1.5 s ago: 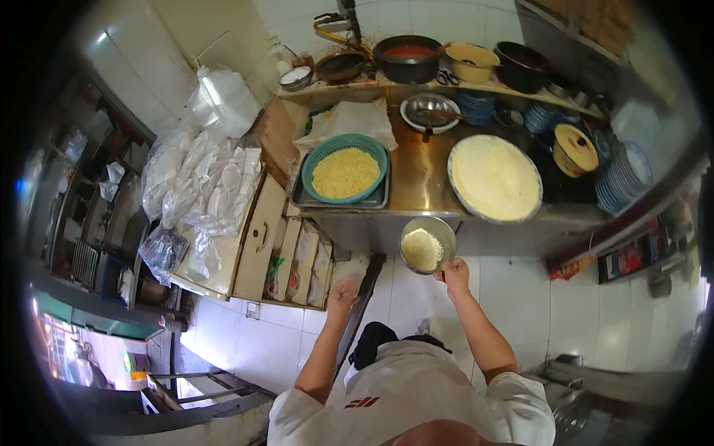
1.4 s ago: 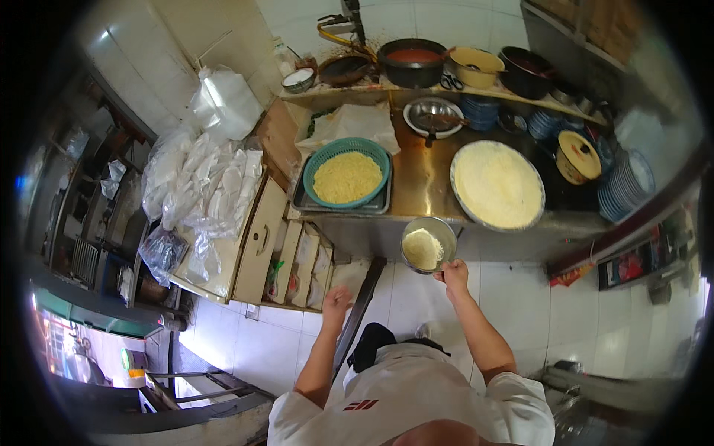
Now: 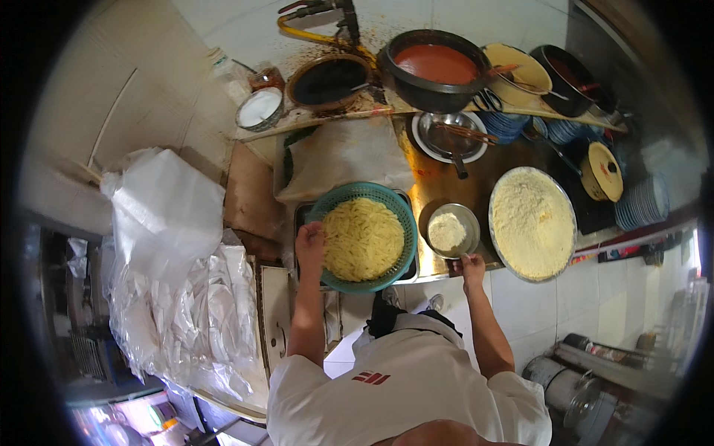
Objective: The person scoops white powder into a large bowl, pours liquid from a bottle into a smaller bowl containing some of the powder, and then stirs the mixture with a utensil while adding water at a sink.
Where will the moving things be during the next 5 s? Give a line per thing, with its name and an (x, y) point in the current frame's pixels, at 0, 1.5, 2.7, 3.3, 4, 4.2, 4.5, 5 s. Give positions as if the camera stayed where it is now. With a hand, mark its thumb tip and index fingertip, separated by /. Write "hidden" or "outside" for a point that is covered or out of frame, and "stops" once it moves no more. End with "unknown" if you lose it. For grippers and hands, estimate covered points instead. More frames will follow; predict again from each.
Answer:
clear labeled bottle: (230, 76) (232, 86) (234, 132) (493, 256) (502, 266) (515, 268) (520, 269) (511, 268)
small bottle cap: (215, 55) hidden (117, 117) (484, 224) (471, 224) (470, 231) (466, 240) (464, 236)
left hand: (319, 233)/(319, 230) (218, 59)/(209, 57) (131, 99)/(128, 85) (505, 250)/(516, 233) (479, 229)/(481, 226) (477, 224)/(476, 236) (473, 228)/(471, 247) (466, 226)/(466, 244)
right hand: (463, 254)/(465, 257) (455, 305)/(456, 304) (535, 260)/(535, 258) (475, 283)/(504, 245) (493, 288)/(516, 256) (512, 279)/(518, 252) (509, 275)/(511, 249) (510, 273)/(511, 247)

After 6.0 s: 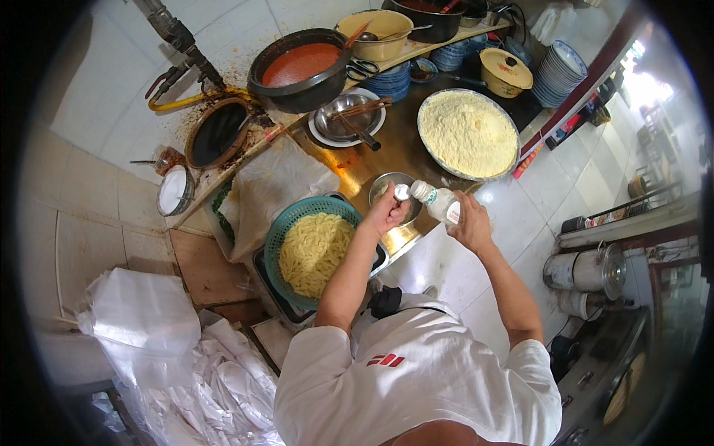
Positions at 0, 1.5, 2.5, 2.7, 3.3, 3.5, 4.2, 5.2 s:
clear labeled bottle: (444, 206) (438, 223) (424, 223) (423, 227) (413, 218) (305, 169) (135, 177) (155, 155)
small bottle cap: (402, 192) (400, 204) (415, 203) (419, 208) hidden hidden hidden hidden
left hand: (391, 183)/(409, 198) (408, 191)/(393, 211) (411, 208)/(409, 195) (419, 215)/(415, 200) (414, 216)/(408, 187) (265, 162)/(246, 142) (117, 165)/(106, 163) (207, 109)/(199, 93)
right hand: (454, 227)/(458, 194) (442, 237)/(449, 209) (434, 246)/(445, 214) (434, 250)/(442, 220) (426, 244)/(435, 209) (431, 215)/(436, 192) (445, 234)/(445, 230) (412, 219)/(416, 222)

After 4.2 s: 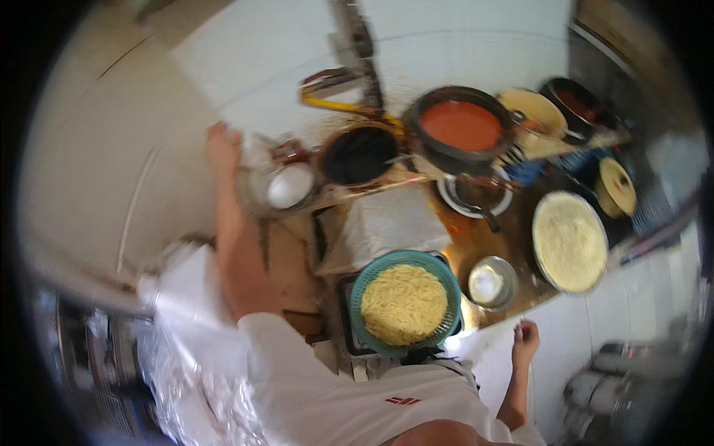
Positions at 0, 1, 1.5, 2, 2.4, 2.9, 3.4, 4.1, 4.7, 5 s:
small steel bowl of flour: (492, 282) (497, 285) (556, 344) (588, 370) (593, 364) (592, 372) (582, 408) outside hidden hidden
clear labeled bottle: (254, 153) (293, 149) (293, 149) (293, 149) (293, 149) (293, 149) hidden hidden hidden hidden
left hand: (241, 134)/(228, 125) (383, 143)/(381, 123) (594, 237)/(596, 235) (597, 247)/(598, 244) (596, 242)/(595, 241) (605, 249)/(606, 247) (637, 322)/(636, 319) (603, 437)/(603, 436) unknown
right hand: (520, 330)/(522, 326) (496, 303)/(498, 307) (544, 364)/(546, 364) (565, 393)/(566, 393) (570, 387)/(572, 388) (566, 394)/(568, 395) (555, 418)/(554, 420) outside outside unknown

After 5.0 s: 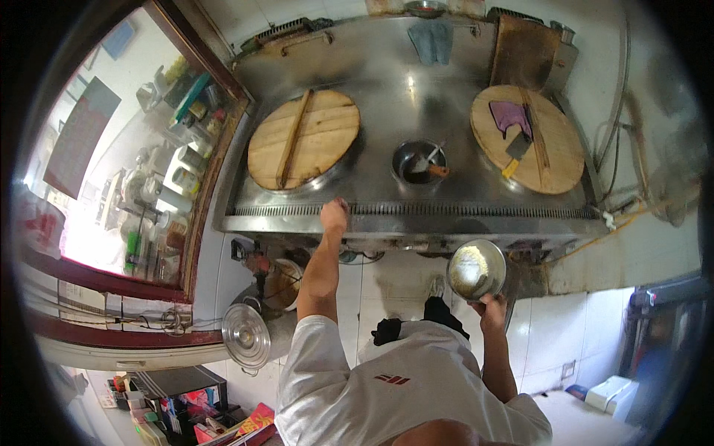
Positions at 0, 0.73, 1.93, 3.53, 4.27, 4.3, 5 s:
small steel bowl of flour: (476, 270) (495, 221) (482, 206) (599, 347) (640, 377) (643, 378) (647, 387)
steel bowl with brush and spatula: (419, 164) (414, 169) (494, 130) hidden hidden hidden hidden
left hand: (346, 211)/(344, 212) (392, 187)/(393, 188) (452, 148)/(452, 151) (606, 326)/(607, 321) (650, 362)/(650, 359) (651, 363)/(651, 360) (664, 372)/(663, 370)
right hand: (485, 298)/(485, 290) (504, 246)/(503, 241) (491, 225)/(492, 224) (584, 365)/(582, 371) (629, 387)/(628, 390) (632, 387)/(631, 390) (644, 389)/(642, 392)

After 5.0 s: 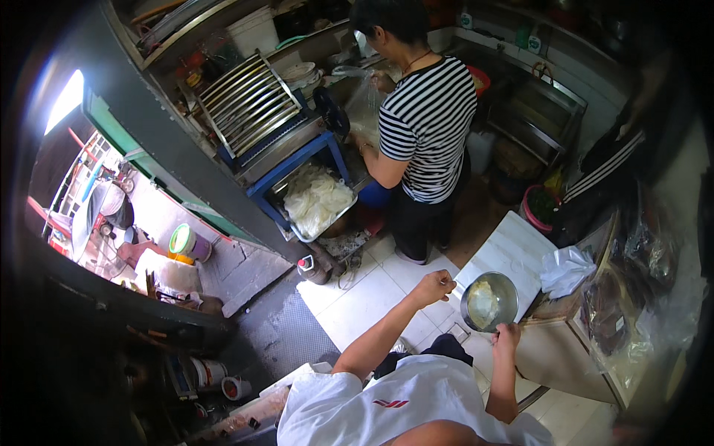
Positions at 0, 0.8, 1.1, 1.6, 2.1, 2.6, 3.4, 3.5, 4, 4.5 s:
small steel bowl of flour: (489, 302) (513, 237) (522, 231) (537, 202) (528, 177) (522, 159) (540, 138) (543, 141) (529, 129) (530, 125)
white knotted plastic bag: (381, 40) (381, 40) (381, 40) (381, 40) (381, 40) (381, 40) (381, 40) (381, 40) (380, 48) (393, 32)
left hand: (456, 283)/(451, 288) (463, 219)/(462, 221) (484, 204)/(484, 206) (511, 187)/(510, 189) (503, 168)/(503, 171) (489, 141)/(485, 140) (401, 67)/(399, 61) (397, 64)/(396, 58) (399, 63)/(399, 62) (409, 47)/(410, 44)
right hand: (499, 324)/(504, 324) (516, 260)/(517, 263) (524, 250)/(524, 254) (539, 219)/(538, 222) (539, 194)/(538, 198) (525, 176)/(527, 170) (540, 149)/(545, 150) (542, 152)/(544, 155) (531, 140)/(535, 140) (533, 135)/(534, 137)

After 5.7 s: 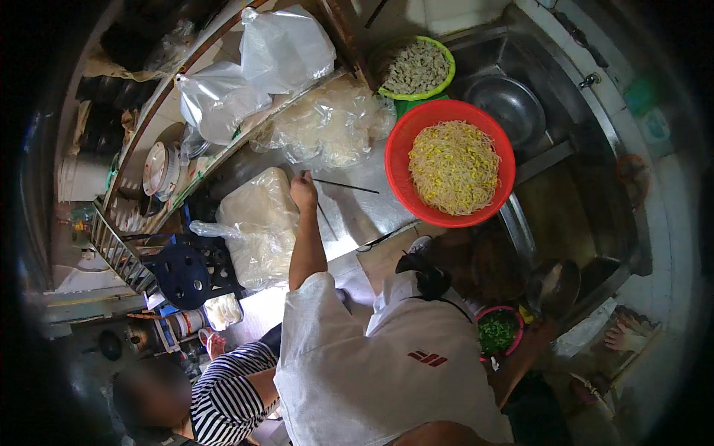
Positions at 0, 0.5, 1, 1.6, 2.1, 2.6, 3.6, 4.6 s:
small steel bowl of flour: (554, 288) (549, 286) (544, 296) (546, 299) (548, 308) (566, 305) (601, 228) (598, 222)
pair of black chopsticks: (331, 185) (333, 194) (321, 169) (341, 189) (336, 157) (587, 158) (631, 151) (639, 192)
left hand: (309, 177)/(308, 179) (368, 195)/(370, 189) (311, 148)/(307, 143) (339, 184)/(335, 185) (336, 156)/(337, 156) (582, 160)/(595, 156) (639, 171)/(646, 180) (640, 201)/(636, 196)
right hand: (536, 317)/(546, 316) (531, 318)/(536, 317) (537, 324)/(542, 324) (535, 329)/(536, 328) (525, 337)/(535, 334) (555, 329)/(560, 326) (588, 237)/(599, 241) (587, 232)/(587, 237)

